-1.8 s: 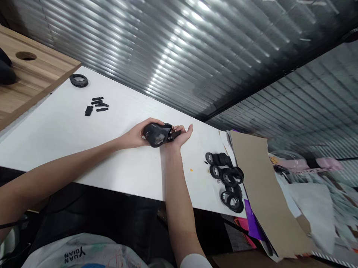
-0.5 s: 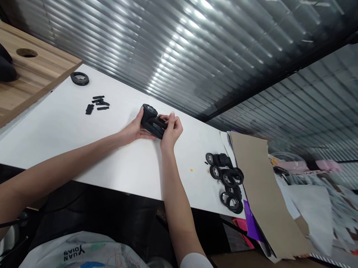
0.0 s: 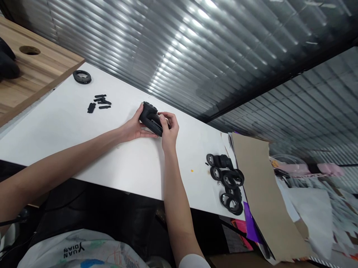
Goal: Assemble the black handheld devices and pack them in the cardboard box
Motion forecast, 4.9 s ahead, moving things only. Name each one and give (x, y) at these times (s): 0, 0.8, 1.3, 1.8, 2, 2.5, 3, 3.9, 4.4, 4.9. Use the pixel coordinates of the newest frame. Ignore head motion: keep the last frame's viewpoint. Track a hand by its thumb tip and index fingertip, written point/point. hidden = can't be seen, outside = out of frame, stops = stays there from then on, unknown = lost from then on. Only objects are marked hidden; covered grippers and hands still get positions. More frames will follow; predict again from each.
black handheld device body: (149, 120) (148, 122) (148, 123) (146, 124) (146, 123) (145, 123) (146, 122) (144, 121) (141, 118) (138, 116)
black curved housing shell: (158, 121) (157, 123) (157, 126) (155, 128) (154, 127) (153, 128) (153, 126) (151, 123) (149, 121) (141, 121)
left hand: (143, 99)/(158, 115) (147, 100)/(157, 119) (148, 100)/(156, 119) (149, 102)/(155, 119) (148, 102)/(154, 118) (148, 101)/(154, 119) (149, 103)/(149, 109) (151, 107)/(144, 110) (141, 97)/(149, 108) (136, 98)/(146, 110)
right hand: (160, 113)/(160, 115) (153, 120)/(160, 113) (156, 120)/(156, 125) (155, 120)/(157, 129) (153, 119)/(156, 128) (150, 123)/(156, 129) (152, 120)/(155, 128) unknown

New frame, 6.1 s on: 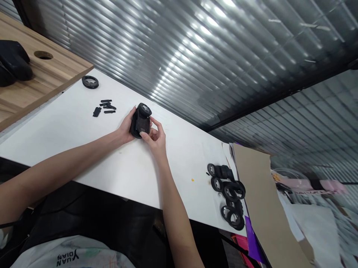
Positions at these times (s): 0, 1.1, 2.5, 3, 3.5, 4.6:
black handheld device body: (140, 120) (139, 116) (134, 112) (141, 115) (149, 117) (147, 119)
black curved housing shell: (143, 125) (156, 124) (141, 124) (143, 124) (150, 127) (149, 126)
left hand: (136, 105)/(148, 114) (137, 99)/(141, 103) (126, 96)/(138, 100) (132, 97)/(146, 105) (152, 108)/(157, 109) (156, 116)/(149, 113)
right hand: (140, 131)/(148, 117) (162, 120)/(155, 120) (139, 124)/(137, 123) (141, 122)/(137, 124) (157, 118)/(145, 121) (146, 124)/(150, 115)

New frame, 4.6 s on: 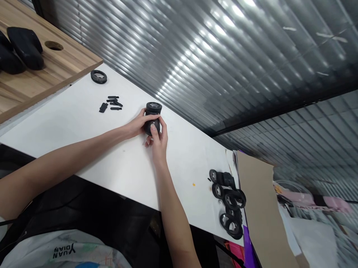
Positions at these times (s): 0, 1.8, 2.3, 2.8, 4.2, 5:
black handheld device body: (153, 118) (161, 122) (162, 117) (162, 119) (159, 113) (158, 111)
black battery cover: hidden (164, 132) (162, 129) (161, 131) (158, 128) (156, 130)
left hand: (163, 116)/(154, 112) (164, 120)/(159, 108) (164, 115)/(154, 117) (166, 116)/(160, 125) (165, 112)/(158, 118) (160, 106)/(152, 117)
right hand: (151, 123)/(155, 115) (166, 121)/(160, 129) unknown

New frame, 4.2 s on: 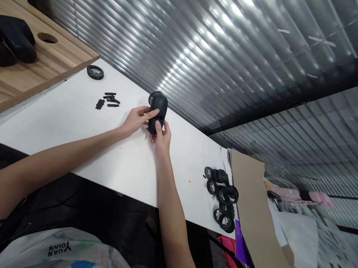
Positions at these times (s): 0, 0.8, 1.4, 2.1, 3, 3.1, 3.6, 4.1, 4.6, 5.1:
left hand: (163, 109)/(155, 115) (158, 104)/(150, 115) (156, 100)/(149, 112) (157, 110)/(154, 109) (155, 113)/(153, 110) (155, 114)/(153, 110) (152, 116)/(152, 112) (152, 116)/(153, 113) (152, 116)/(152, 114) (156, 117)/(152, 113)
right hand: (156, 118)/(156, 122) (153, 120)/(154, 119) (155, 120)/(156, 119) (162, 119)/(156, 119) stops

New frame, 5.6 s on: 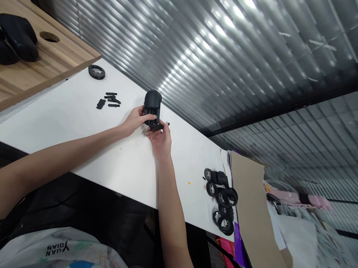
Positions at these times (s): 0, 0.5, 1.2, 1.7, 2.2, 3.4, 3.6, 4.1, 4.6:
black handheld device body: (152, 109) (152, 109) (157, 110) (156, 108) (157, 109) (162, 116) (163, 118) stops
left hand: (158, 117)/(152, 113) (156, 115)/(153, 113) (157, 99)/(151, 115) (158, 104)/(147, 110) (158, 107)/(147, 111) (164, 132)/(156, 119) (165, 130)/(157, 120) (166, 126)/(159, 124) (167, 126)/(160, 123)

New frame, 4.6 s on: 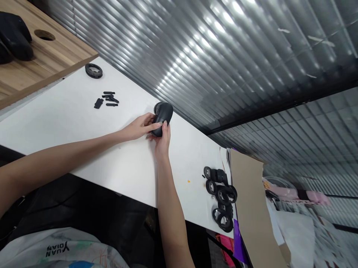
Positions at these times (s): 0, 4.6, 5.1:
black handheld device body: (162, 118) outside outside
right hand: (163, 118)/(157, 122) outside outside

